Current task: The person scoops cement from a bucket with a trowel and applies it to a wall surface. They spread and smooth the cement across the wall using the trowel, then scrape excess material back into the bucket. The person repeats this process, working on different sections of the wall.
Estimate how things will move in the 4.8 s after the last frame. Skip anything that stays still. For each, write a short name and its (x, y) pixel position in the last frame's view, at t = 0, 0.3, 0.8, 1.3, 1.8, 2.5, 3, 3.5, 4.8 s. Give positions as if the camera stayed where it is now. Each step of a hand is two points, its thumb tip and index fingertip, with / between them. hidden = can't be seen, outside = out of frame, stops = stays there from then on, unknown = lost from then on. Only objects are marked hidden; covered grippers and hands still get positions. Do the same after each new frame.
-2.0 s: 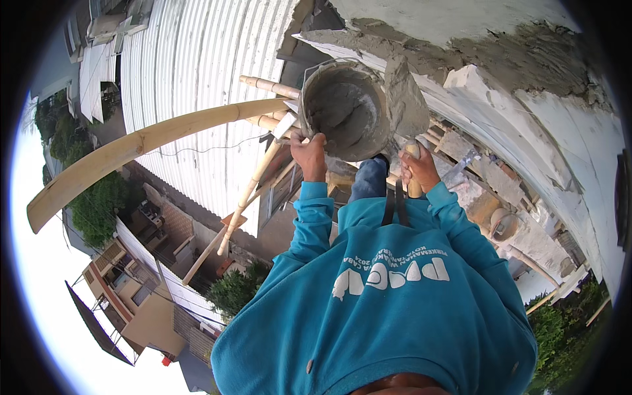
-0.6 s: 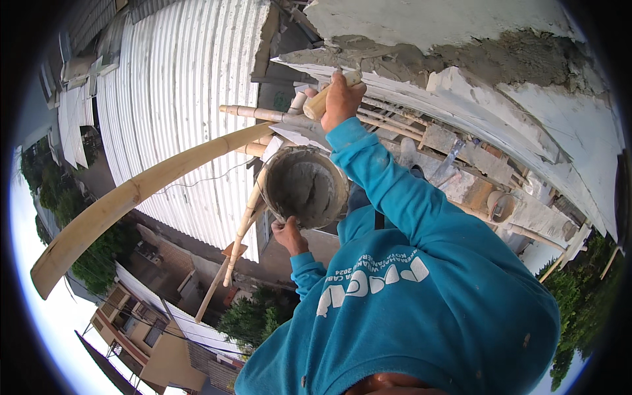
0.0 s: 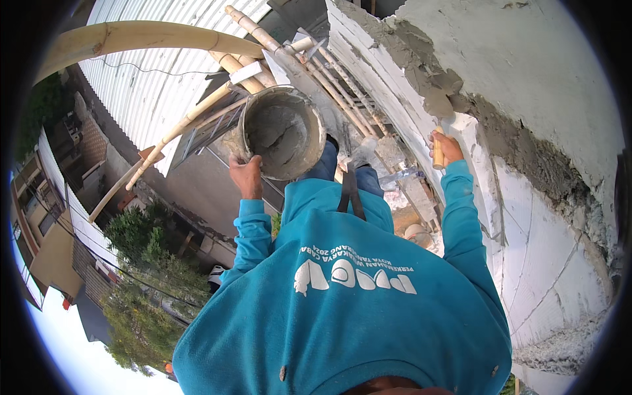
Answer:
cement bucket: (281, 133) (281, 146) (291, 159) (292, 168) (291, 172) (288, 178) (291, 172) (296, 170) (290, 182)
wooden-handled trowel: (437, 117) (444, 103) (481, 118) (453, 80) (420, 47) (421, 57) (442, 81) (479, 114) (446, 107)
left hand: (256, 157)/(246, 154) (260, 173)/(251, 172) (274, 185)/(265, 185) (278, 193)/(270, 194) (279, 198)/(271, 200) (276, 205)/(268, 207) (276, 198)/(268, 198) (284, 197)/(275, 197) (281, 209)/(275, 211)
right hand: (433, 131)/(431, 135) (436, 115)/(439, 120) (489, 126)/(474, 131) (463, 87)/(456, 88) (426, 55)/(424, 59) (430, 69)/(426, 72) (448, 93)/(444, 92) (486, 125)/(480, 124) (445, 118)/(448, 117)

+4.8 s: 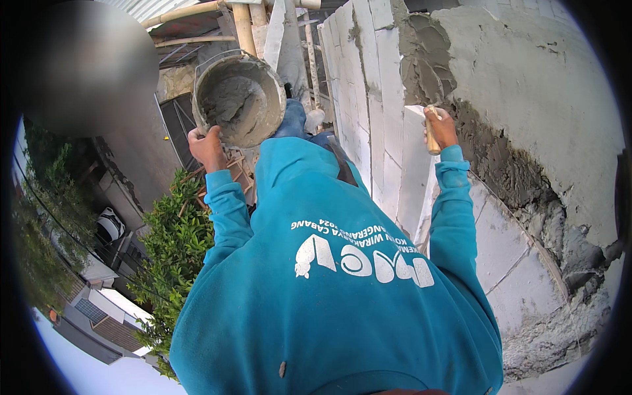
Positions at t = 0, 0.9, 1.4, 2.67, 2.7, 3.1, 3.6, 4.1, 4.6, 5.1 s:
cement bucket: (240, 101) (217, 82) (242, 60) (287, 46) (293, 47) (351, 61) (361, 69) (332, 46) (283, 42) (290, 41)
wooden-handled trowel: (431, 101) (394, 106) (384, 100) (346, 83) (344, 85) (343, 98) (350, 98) (402, 115) (405, 107) (418, 126)
left hand: (215, 126)/(206, 127) (181, 105)/(173, 101) (199, 76)/(191, 69) (246, 52)/(235, 46) (253, 51)/(242, 44) (319, 50)/(309, 35) (333, 60)/(322, 46) (301, 38)/(290, 29) (248, 41)/(238, 33) (256, 40)/(247, 33)
right hand: (427, 108)/(426, 111) (379, 100)/(374, 102) (373, 103)/(361, 96) (349, 126)/(360, 118) (348, 130)/(359, 121) (345, 128)/(354, 120) (334, 138)/(339, 131) (391, 121)/(385, 118) (397, 112)/(390, 113) (417, 137)/(409, 134)

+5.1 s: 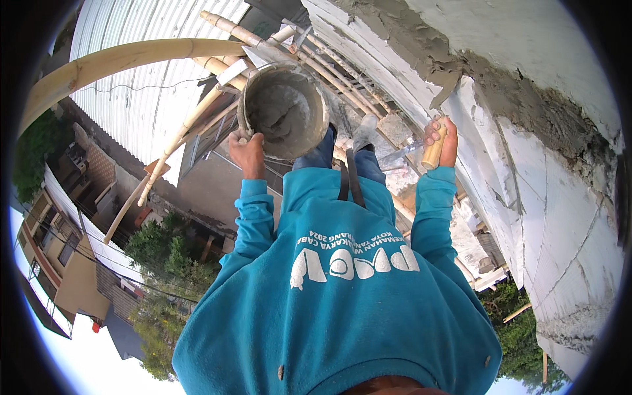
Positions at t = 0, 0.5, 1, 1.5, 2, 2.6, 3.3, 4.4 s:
cement bucket: (283, 112) (285, 107) (274, 114) (293, 104) (307, 113) (367, 136) (361, 130) (360, 104)
wooden-handled trowel: (441, 104) (414, 87) (432, 100) (447, 123) (411, 127) (386, 119) (366, 141) hidden
left hand: (258, 134)/(248, 132) (257, 130)/(247, 129) (249, 137)/(239, 135) (265, 128)/(254, 127) (283, 136)/(272, 136) (351, 147)/(336, 142) (344, 150)/(330, 147) (355, 127)/(344, 119)
right hand: (447, 117)/(438, 118) (414, 99)/(405, 103) (435, 113)/(424, 115) (455, 154)/(443, 154) (428, 170)/(423, 169) (407, 155)/(403, 144) (393, 169)/(392, 154) (358, 101)/(356, 95)

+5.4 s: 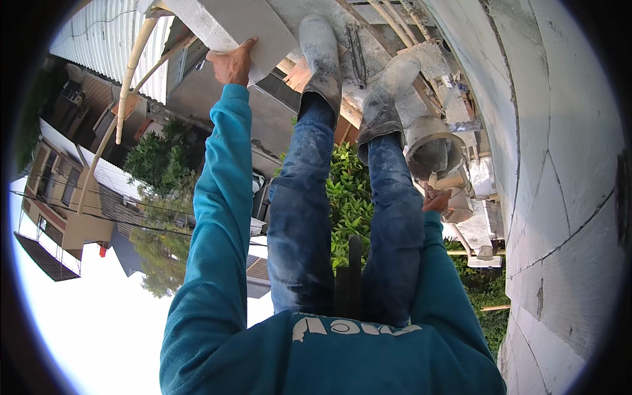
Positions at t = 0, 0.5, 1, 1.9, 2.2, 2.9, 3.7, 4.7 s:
cement bucket: (433, 148) (431, 146) (435, 146) (398, 93) (124, 165) (125, 153) (131, 145) (295, 167)
wooden-handled trowel: hidden hidden hidden (450, 90) (450, 90) (317, 40) (302, 58) outside
white concrete block: (237, 28) (227, 21) (236, 22) (264, 28) stops
left hand: (255, 39)/(216, 54) (245, 53)/(244, 49) (254, 47)/(257, 56) (411, 149)/(366, 63) (367, 91)/(274, 59) (222, 94)/(202, 93) (218, 103)/(206, 107) (318, 183)/(307, 181)
right hand: (451, 190)/(438, 194) (449, 175)/(437, 183) (460, 181)/(448, 190) (490, 158)/(461, 191) (405, 59)/(375, 107) (327, 75)/(331, 42) (339, 96)/(337, 73) (313, 7)/outside

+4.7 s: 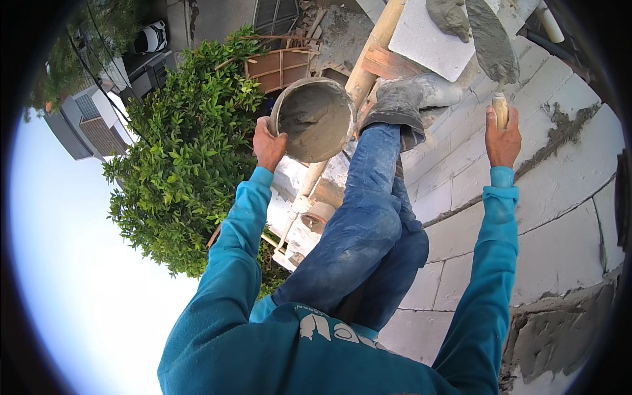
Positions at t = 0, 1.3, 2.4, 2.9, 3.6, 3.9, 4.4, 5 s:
cement bucket: (313, 120) (352, 190) (343, 169) stops
wooden-handled trowel: (494, 54) (510, 60) (462, 72) (477, 5) (495, 6) (466, 4) (461, 84) (493, 49)
left hand: (283, 135)/(273, 121) (348, 187)/(356, 173) (393, 57)/(386, 43) (395, 62)/(386, 43) (395, 63)/(390, 46) (391, 62)/(390, 43) (387, 63)/(386, 43) (386, 60)/(389, 42)
right hand: (489, 107)/(502, 107) (500, 112)/(513, 111) (479, 114)/(489, 105) (502, 48)/(511, 39) (484, 29)/(490, 34) (495, 42)/(498, 39) (495, 115)/(495, 107) (492, 90)/(495, 85)

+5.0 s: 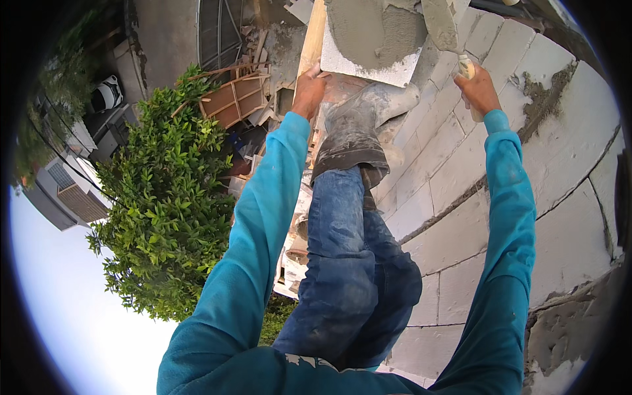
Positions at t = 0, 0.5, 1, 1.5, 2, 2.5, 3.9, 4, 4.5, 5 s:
wooden-handled trowel: (444, 32) (386, 81) (376, 66) outside (429, 5) (403, 69) (408, 78) (425, 69) (376, 77) (379, 29)
white concrete block: (375, 35) (382, 24) (381, 15) (373, 12) (374, 11) (378, 4) (381, 34) (380, 34) (399, 19) (399, 19)
left hand: (325, 81)/(324, 58) (331, 76)/(323, 62) (327, 81)/(324, 64) (322, 83)/(323, 62) (324, 84)/(326, 65) (321, 81)/(324, 63) (324, 78)/(326, 59) (322, 76)/(326, 57) (319, 103)/(312, 83) (297, 164)/(297, 137)
right hand: (453, 83)/(456, 75) (423, 127)/(429, 110) (424, 113)/(427, 101) (432, 13)/(444, 3) (441, 63)/(444, 63) (430, 123)/(433, 111) (442, 119)/(447, 108) (451, 111)/(454, 101) (411, 129)/(419, 115) (412, 78)/(420, 60)

